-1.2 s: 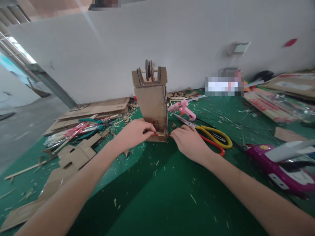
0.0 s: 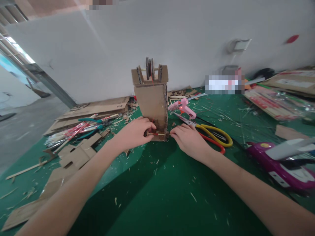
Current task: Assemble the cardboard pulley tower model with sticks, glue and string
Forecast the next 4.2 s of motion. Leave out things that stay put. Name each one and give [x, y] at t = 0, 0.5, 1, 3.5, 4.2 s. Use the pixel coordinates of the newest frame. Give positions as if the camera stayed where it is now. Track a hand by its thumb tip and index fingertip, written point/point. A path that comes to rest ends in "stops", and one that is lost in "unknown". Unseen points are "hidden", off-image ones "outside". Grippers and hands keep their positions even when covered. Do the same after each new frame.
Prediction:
cardboard pulley tower model: [152, 102] [150, 102] [152, 101] [152, 104] [144, 103]
pink hot glue gun: [182, 106] [182, 106] [182, 106] [180, 102] [189, 122]
left hand: [153, 134]/[155, 133] [151, 132]/[150, 136] [152, 132]/[152, 136] [141, 121]/[137, 104] [144, 121]/[137, 109]
right hand: [173, 135]/[172, 136] [173, 134]/[173, 136] [174, 134]/[173, 136] [181, 106]/[183, 110] [183, 128]/[188, 127]

